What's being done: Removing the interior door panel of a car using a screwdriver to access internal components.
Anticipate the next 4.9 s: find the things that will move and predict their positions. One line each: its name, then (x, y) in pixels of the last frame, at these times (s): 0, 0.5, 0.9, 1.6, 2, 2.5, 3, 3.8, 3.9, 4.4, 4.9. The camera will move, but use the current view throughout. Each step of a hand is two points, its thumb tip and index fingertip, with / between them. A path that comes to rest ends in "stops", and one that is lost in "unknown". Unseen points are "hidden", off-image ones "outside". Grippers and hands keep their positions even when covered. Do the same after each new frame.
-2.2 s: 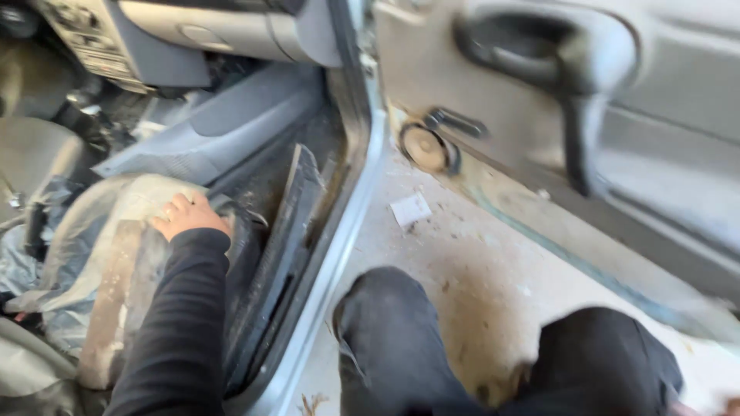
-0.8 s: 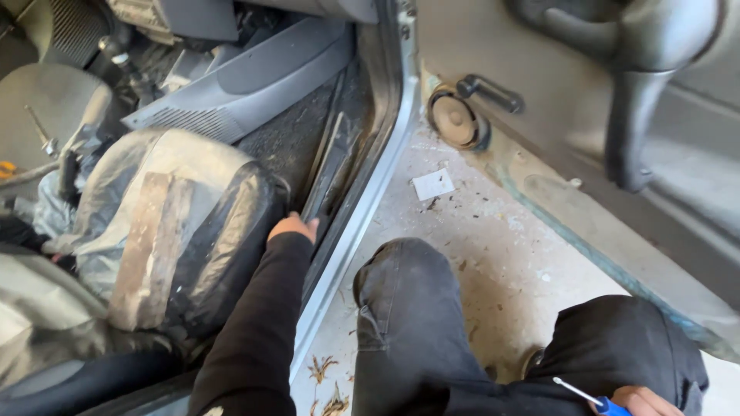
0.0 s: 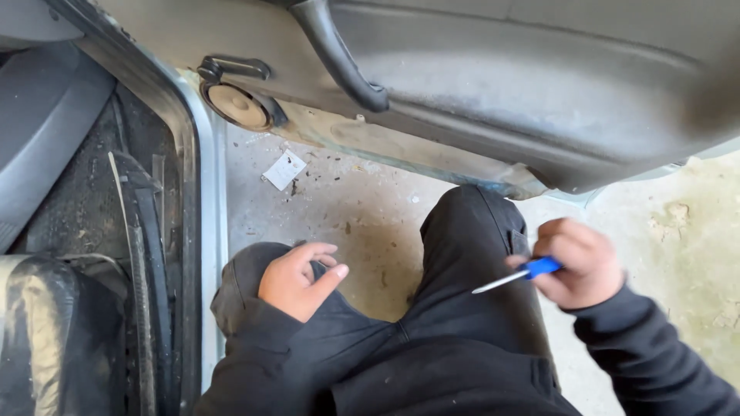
blue-handled screwdriver: (530, 270) (633, 223) (669, 239) (689, 251) (650, 238) (628, 238) (642, 232) (656, 231) (653, 230) (656, 231) (665, 226)
left hand: (338, 275)/(331, 253) (347, 248)/(348, 233) (342, 263)/(341, 252) (610, 223)/(611, 221) (596, 219)/(599, 219) (604, 217)/(606, 219) (601, 213)/(605, 215) (604, 202)/(608, 209) (604, 201)/(609, 209) (604, 200)/(609, 206) (603, 196)/(611, 202)
right hand: (510, 265)/(535, 262) (604, 212)/(591, 205) (650, 223)/(632, 236) (701, 272)/(685, 249) (668, 253)/(649, 241) (649, 240)/(629, 258) (678, 235)/(640, 236) (687, 235)/(667, 241) (684, 234)/(664, 243) (672, 242)/(674, 232) (693, 235)/(677, 239)

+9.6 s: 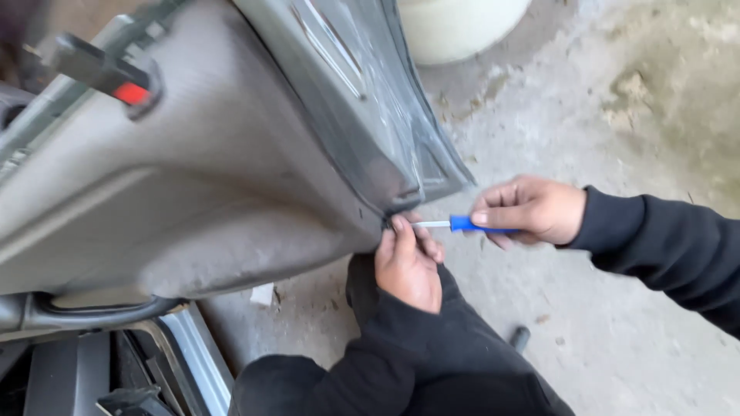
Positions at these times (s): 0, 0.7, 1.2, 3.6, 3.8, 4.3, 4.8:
blue-handled screwdriver: (456, 223) (454, 222) (453, 225) hidden (394, 377) (559, 262) (557, 268)
left hand: (396, 225)/(416, 225) (396, 224)/(414, 225) (395, 222)/(416, 222) (113, 389)/(110, 380) outside/(261, 410) (473, 271)/(492, 251) (488, 272)/(510, 262)

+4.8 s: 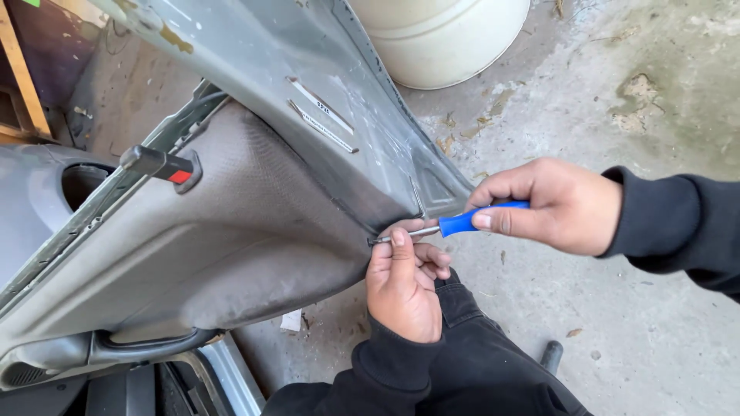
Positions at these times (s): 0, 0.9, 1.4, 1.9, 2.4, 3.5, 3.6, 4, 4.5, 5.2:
blue-handled screwdriver: (449, 225) (438, 218) (444, 211) (434, 215) (431, 206) (429, 212) (430, 217) (421, 213) (431, 213) (429, 207)
left hand: (395, 232)/(418, 225) (388, 222)/(416, 215) (395, 223)/(416, 212) (378, 225)/(402, 218) (369, 209)/(393, 202) (378, 222)/(395, 213) (378, 222)/(393, 212) (380, 224)/(396, 213) (379, 225)/(392, 216) (385, 220)/(393, 209)
right hand: (485, 222)/(473, 231) (459, 208)/(497, 227) (476, 222)/(460, 213) (469, 231)/(448, 209) (467, 210)/(451, 208) (466, 206)/(443, 213) (468, 200)/(432, 192) (452, 218)/(439, 210) (463, 214)/(447, 224) (462, 201)/(450, 209)

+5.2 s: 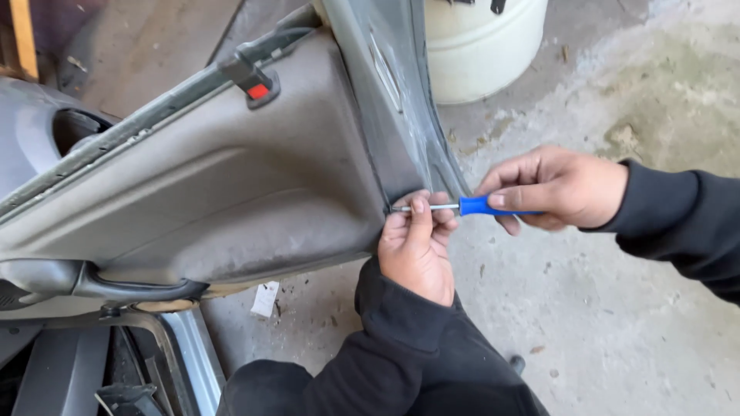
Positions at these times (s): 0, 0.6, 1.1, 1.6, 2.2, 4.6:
blue-handled screwdriver: (466, 206) (468, 209) (471, 214) (468, 213) (472, 213) (414, 359)
left hand: (419, 211)/(426, 203) (418, 212)/(426, 205) (417, 216)/(423, 200) (411, 208)/(422, 198) (415, 212)/(428, 206) outside
right hand: (500, 205)/(486, 212) (492, 219)/(478, 205) (499, 216)/(490, 217) (493, 207)/(498, 232) (499, 221)/(491, 227) (413, 381)/(416, 370)

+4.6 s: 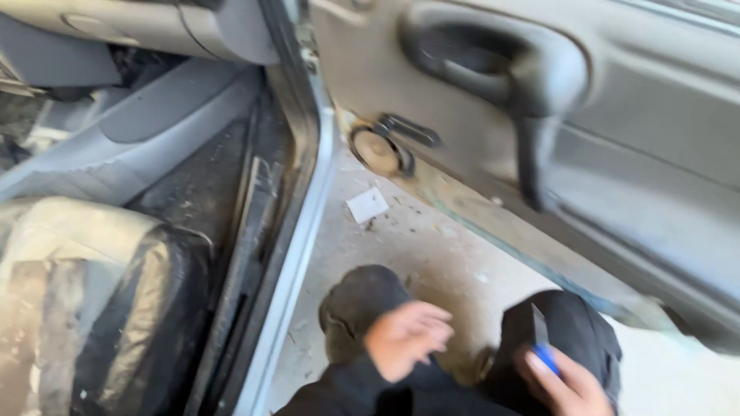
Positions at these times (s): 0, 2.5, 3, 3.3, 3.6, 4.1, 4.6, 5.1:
blue-handled screwdriver: (543, 352) (491, 412) (558, 402) (554, 399) (574, 397) (560, 358) (555, 371) (531, 372)
left hand: (437, 334)/(439, 315) (361, 139)/(386, 152) (363, 161)/(403, 155) (348, 154)/(392, 143) (373, 163)/(382, 167) (472, 189)/(445, 137) (459, 172)/(449, 145) (463, 169)/(454, 147)
right hand: (534, 367)/(531, 359) (501, 404)/(497, 401) (569, 405)/(555, 400) (563, 401)/(547, 395) (586, 399)/(569, 391) (573, 338)/(550, 347) (561, 355)/(545, 380) (526, 384)/(515, 374)

